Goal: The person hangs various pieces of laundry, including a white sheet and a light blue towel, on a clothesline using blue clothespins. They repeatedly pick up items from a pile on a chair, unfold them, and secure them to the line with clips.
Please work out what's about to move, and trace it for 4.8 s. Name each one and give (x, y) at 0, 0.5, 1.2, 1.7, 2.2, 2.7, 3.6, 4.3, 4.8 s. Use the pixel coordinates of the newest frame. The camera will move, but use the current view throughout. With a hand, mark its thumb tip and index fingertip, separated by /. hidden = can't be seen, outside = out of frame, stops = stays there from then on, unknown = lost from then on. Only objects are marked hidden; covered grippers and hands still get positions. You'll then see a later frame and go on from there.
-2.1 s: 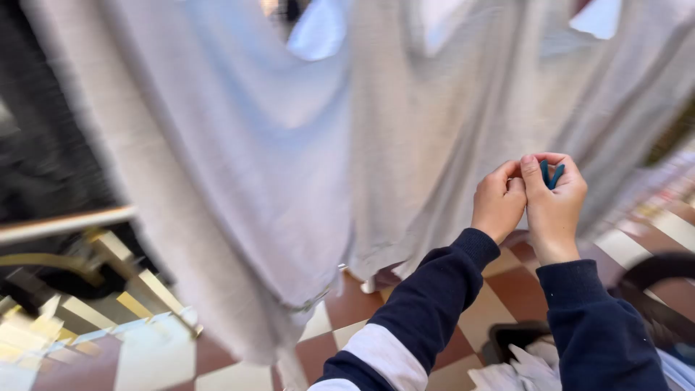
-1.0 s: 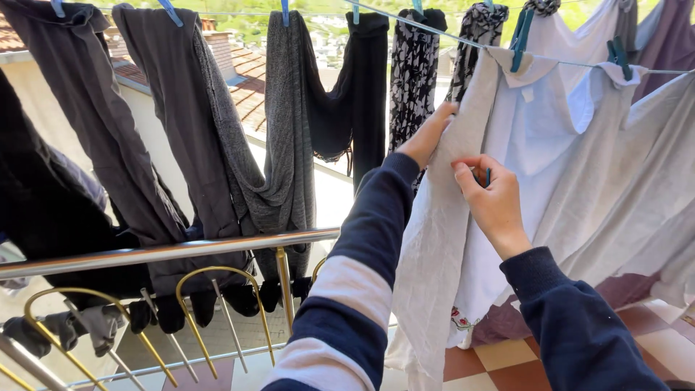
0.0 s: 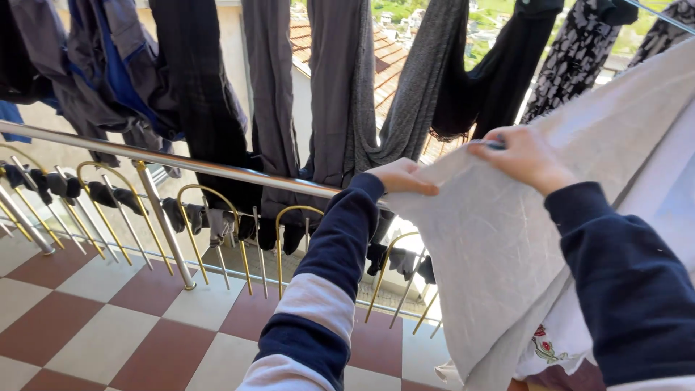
off-white patterned cloth: (510, 239) (493, 206) (476, 156) (471, 148) (452, 192) (462, 184) (477, 198) (460, 195) (475, 190)
teal clothespin: (494, 144) (540, 72) outside outside (507, 56) (557, 11) (588, 36) (524, 19) outside
left hand: (439, 196)/(430, 193) (457, 66)/(459, 75) outside outside (517, 12)/(521, 17) outside (514, 42)/(517, 34) (494, 55)/(485, 57) (493, 107)/(491, 88)
right hand: (470, 147)/(479, 151) (515, 73)/(524, 76) outside outside (485, 42)/(488, 41) (532, 32)/outside outside outside/(525, 6) (521, 114)/(540, 99)

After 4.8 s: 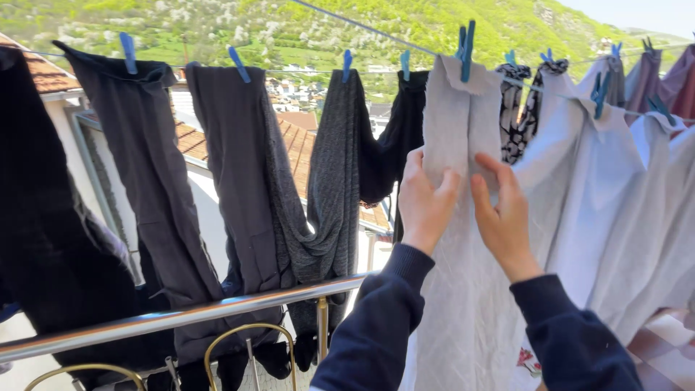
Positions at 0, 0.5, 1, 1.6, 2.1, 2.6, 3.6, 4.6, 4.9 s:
left hand: (446, 173)/(433, 154) outside outside outside outside outside outside outside outside
right hand: (475, 174)/(480, 156) (684, 364)/(652, 359) outside outside outside outside outside outside outside

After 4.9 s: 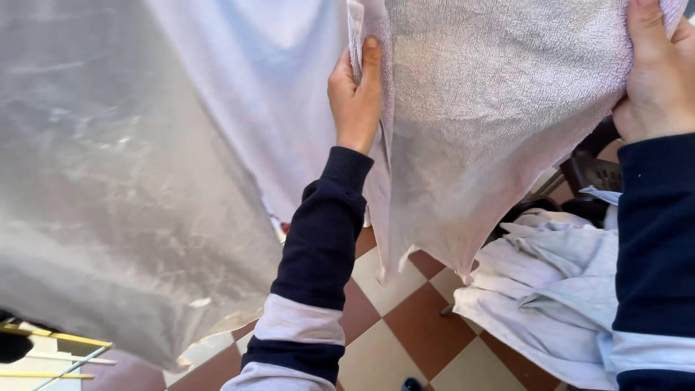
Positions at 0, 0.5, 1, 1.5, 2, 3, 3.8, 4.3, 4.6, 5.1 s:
pale pink towel: (483, 109) (321, 188) (295, 227) (330, 192) (285, 228) (227, 194) (110, 198) outside outside outside
left hand: (371, 41)/(381, 49) (342, 74)/(337, 79) (200, 74)/(192, 71) (280, 190)/(286, 188) (298, 117)/(285, 99) (85, 176)/(82, 175) outside outside outside outside
right hand: outside (350, 170)/(382, 117) (340, 197)/(337, 199) (345, 63)/(324, 70) (280, 128)/(274, 70) outside (193, 3)/(202, 14) outside outside unknown

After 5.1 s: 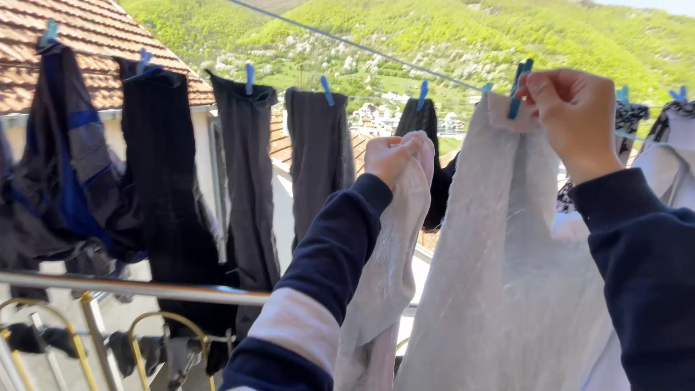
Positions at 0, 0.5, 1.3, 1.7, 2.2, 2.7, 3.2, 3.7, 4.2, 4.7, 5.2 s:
off-white patterned cloth: (505, 277) (505, 277) (547, 288) (543, 293) (542, 297) (541, 319) (545, 338) (549, 335) (548, 328) (537, 323) (537, 323)
teal clothespin: (519, 89) (543, 91) (576, 139) (564, 137) (575, 125) (551, 190) (574, 194) (539, 157) (548, 153) stops
pale pink towel: (386, 272) (458, 235) (434, 270) (435, 272) (455, 267) (455, 282) (440, 314) (439, 315) (440, 299) (446, 300) (443, 254)
left hand: (419, 141)/(412, 152) (542, 60)/(543, 64) (457, 116)/(506, 138) (463, 112)/(508, 138) (496, 141)/(514, 119) (505, 130)/(489, 152) (508, 173)/(489, 181) (509, 173)/(485, 182) (494, 172)/(477, 168) (504, 170)/(479, 162) (567, 257)/(573, 233)
right hand: (531, 76)/(520, 84) (560, 63)/(546, 70) (580, 98)/(564, 105) (517, 145)/(510, 145) (539, 117)/(539, 119) (528, 181)/(511, 182) (569, 172)/(545, 171) (521, 115)/(512, 117) (473, 172)/(481, 158) (495, 166)/(507, 152) (545, 252)/(546, 231)

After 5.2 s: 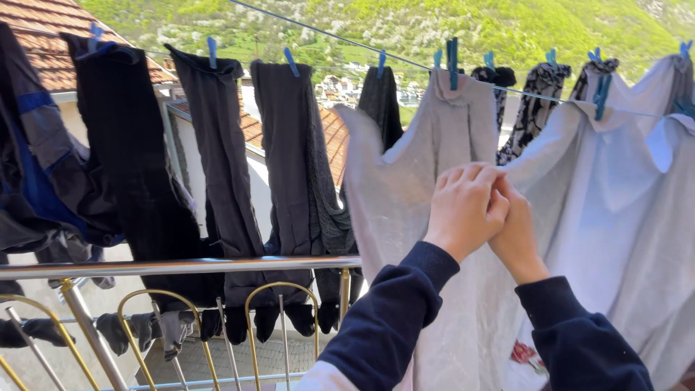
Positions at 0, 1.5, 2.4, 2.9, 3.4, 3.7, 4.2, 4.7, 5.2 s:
left hand: (496, 197)/(501, 175) outside outside outside outside outside outside outside outside
right hand: (480, 195)/(481, 175) outside outside outside outside outside outside outside outside

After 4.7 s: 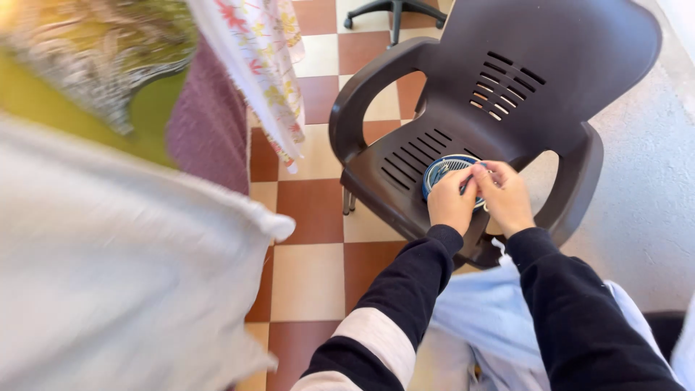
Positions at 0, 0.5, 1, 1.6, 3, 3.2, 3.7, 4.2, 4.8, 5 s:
teal clothespin: (469, 185) (464, 199) hidden hidden hidden hidden hidden hidden hidden hidden
left hand: (476, 177)/(477, 166) (451, 204)/(460, 168) outside/(398, 366) unknown
right hand: (477, 165)/(478, 162) (460, 163)/(461, 153) (385, 321)/(370, 273) unknown

